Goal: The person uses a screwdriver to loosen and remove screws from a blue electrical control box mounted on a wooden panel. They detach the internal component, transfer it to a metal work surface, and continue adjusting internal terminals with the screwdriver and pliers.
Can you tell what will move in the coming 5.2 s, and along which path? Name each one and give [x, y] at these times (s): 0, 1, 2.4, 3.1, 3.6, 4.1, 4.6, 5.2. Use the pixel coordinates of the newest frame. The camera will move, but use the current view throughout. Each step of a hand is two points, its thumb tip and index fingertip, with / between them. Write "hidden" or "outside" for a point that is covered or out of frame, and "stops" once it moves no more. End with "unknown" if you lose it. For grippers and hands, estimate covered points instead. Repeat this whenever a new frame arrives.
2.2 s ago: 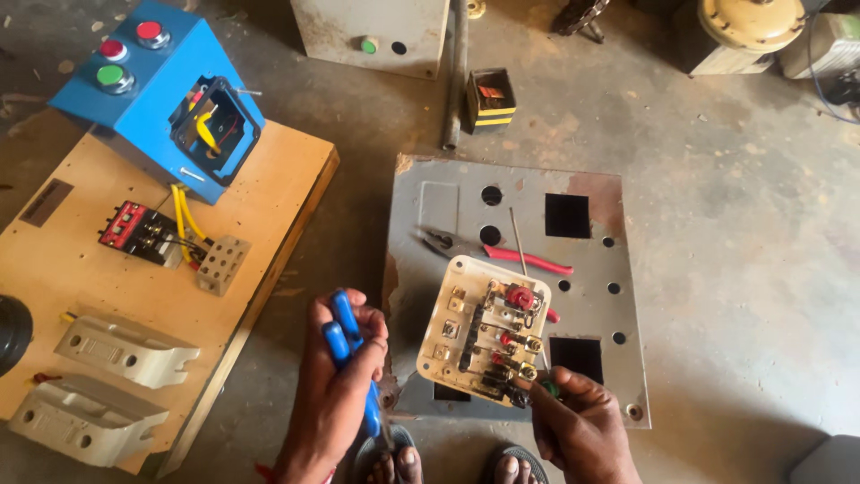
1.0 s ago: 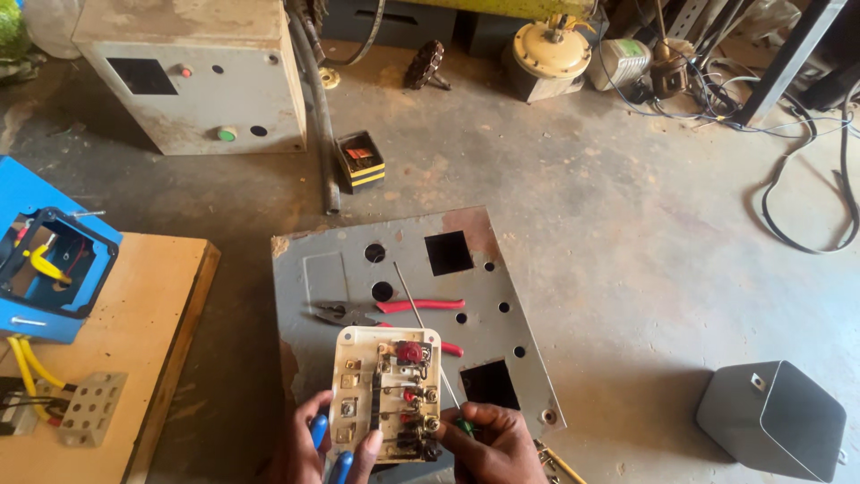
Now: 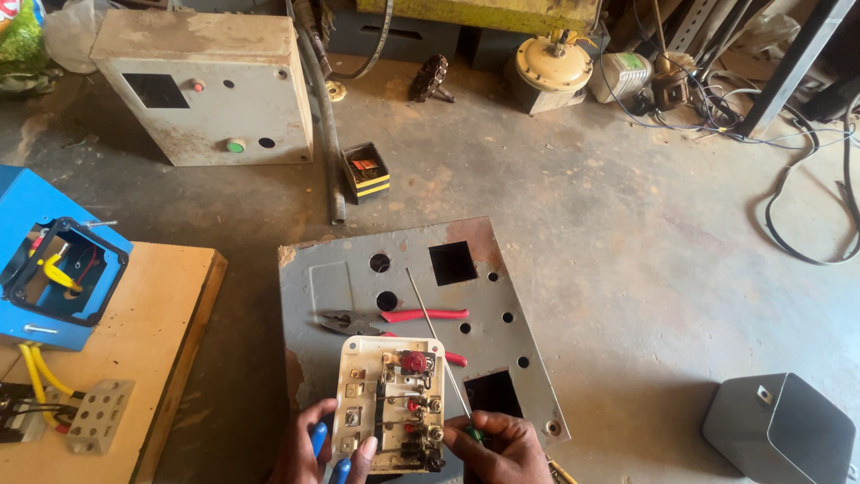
cream electrical switch base with terminals: [390, 405] [389, 405] [411, 398] [433, 383] [428, 408] [398, 413] [400, 410] [385, 418]
blue-handled pliers: [329, 460] [329, 459] [328, 418] [379, 432] [376, 432] [339, 456] [348, 461] [316, 461]
left hand: [365, 438]/[330, 405] [366, 439]/[330, 402] [318, 395]/[315, 367] [399, 447]/[364, 319] [394, 436]/[348, 340] [310, 447]/[287, 411] outside/[321, 412] [300, 434]/[256, 401]
right hand: [446, 436]/[442, 428] [447, 438]/[442, 432] [450, 440]/[446, 440] [457, 444]/[454, 447] [455, 439]/[454, 440] [452, 439]/[450, 442] [443, 444]/[442, 449] [445, 449]/[441, 454]

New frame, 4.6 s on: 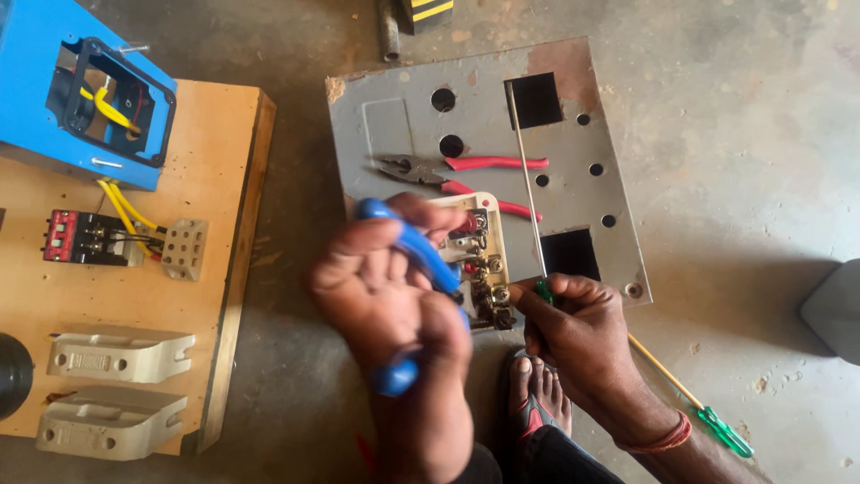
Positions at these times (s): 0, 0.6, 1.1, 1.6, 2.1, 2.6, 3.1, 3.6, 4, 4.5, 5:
cream electrical switch base with terminals: [468, 258] [451, 266] [456, 281] [457, 264] [464, 268] [457, 291] [447, 293] [464, 250] [465, 246] [477, 245] [514, 222]
blue-handled pliers: [423, 289] [382, 290] [383, 298] [385, 265] [398, 265] [388, 285] [414, 226] [342, 245] [336, 265] [342, 226] [384, 205]
long green-handled screwdriver: [532, 215] [527, 218] [531, 231] [545, 212] [535, 226] [521, 233] [514, 212] [505, 187] stops
left hand: [445, 315]/[386, 234] [361, 257]/[307, 220] [345, 263]/[367, 217] [321, 224]/[378, 208] [349, 213]/[398, 199] [324, 225]/[343, 191] [377, 137]/[416, 104] [301, 195]/[323, 184] [303, 249]/[290, 174] [346, 217]/[276, 155] [412, 192]/[336, 125]
right hand: [514, 294]/[512, 299] [515, 300]/[511, 304] [516, 307]/[511, 311] [523, 289]/[517, 289] [524, 292]/[516, 291] [515, 296]/[506, 299] [483, 276]/[480, 282] [502, 259]/[485, 269] [502, 262]/[488, 275] [500, 268]/[486, 271] [507, 278]/[493, 266]

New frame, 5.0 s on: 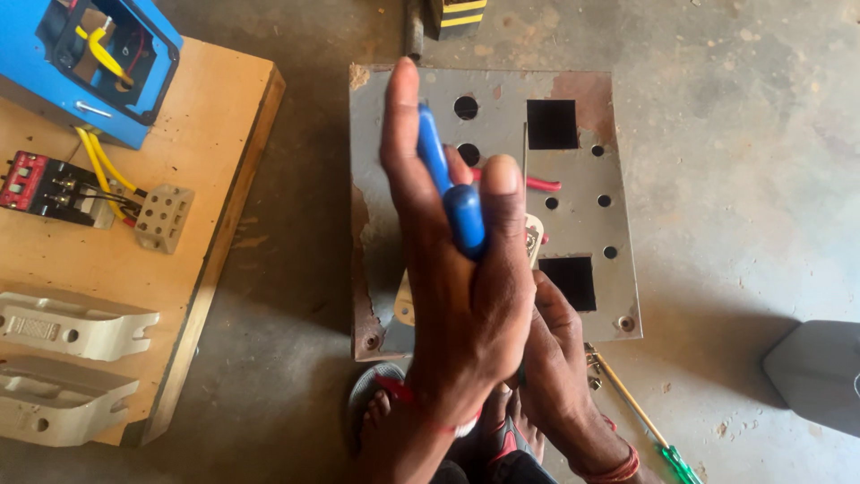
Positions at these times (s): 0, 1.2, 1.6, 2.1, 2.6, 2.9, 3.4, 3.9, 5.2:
cream electrical switch base with terminals: [532, 239] [461, 252] [462, 251] [461, 253] [460, 253] [461, 254] [461, 255] [463, 255] [467, 262]
blue-handled pliers: [451, 195] [369, 195] [369, 197] [368, 199] [366, 199] [365, 200] [365, 200] [366, 200] [387, 206]
long green-handled screwdriver: [525, 208] [600, 393] [601, 394] [596, 400] [602, 392] [602, 393] [600, 393] [608, 393] [607, 382]
left hand: [497, 185]/[407, 102] [333, 96]/[319, 61] [333, 99]/[319, 63] [337, 104]/[317, 68] [333, 105]/[312, 68] [333, 105]/[313, 68] [332, 106]/[312, 69] [338, 106]/[313, 67] [364, 121]/[349, 75]
right hand: [519, 295]/[503, 281] [660, 432]/[654, 414] [658, 429]/[668, 439] [668, 435]/[706, 479] [684, 432]/[716, 474] [683, 432]/[709, 470] [682, 431]/[691, 450] [701, 426]/[720, 466] [680, 399]/[685, 405]

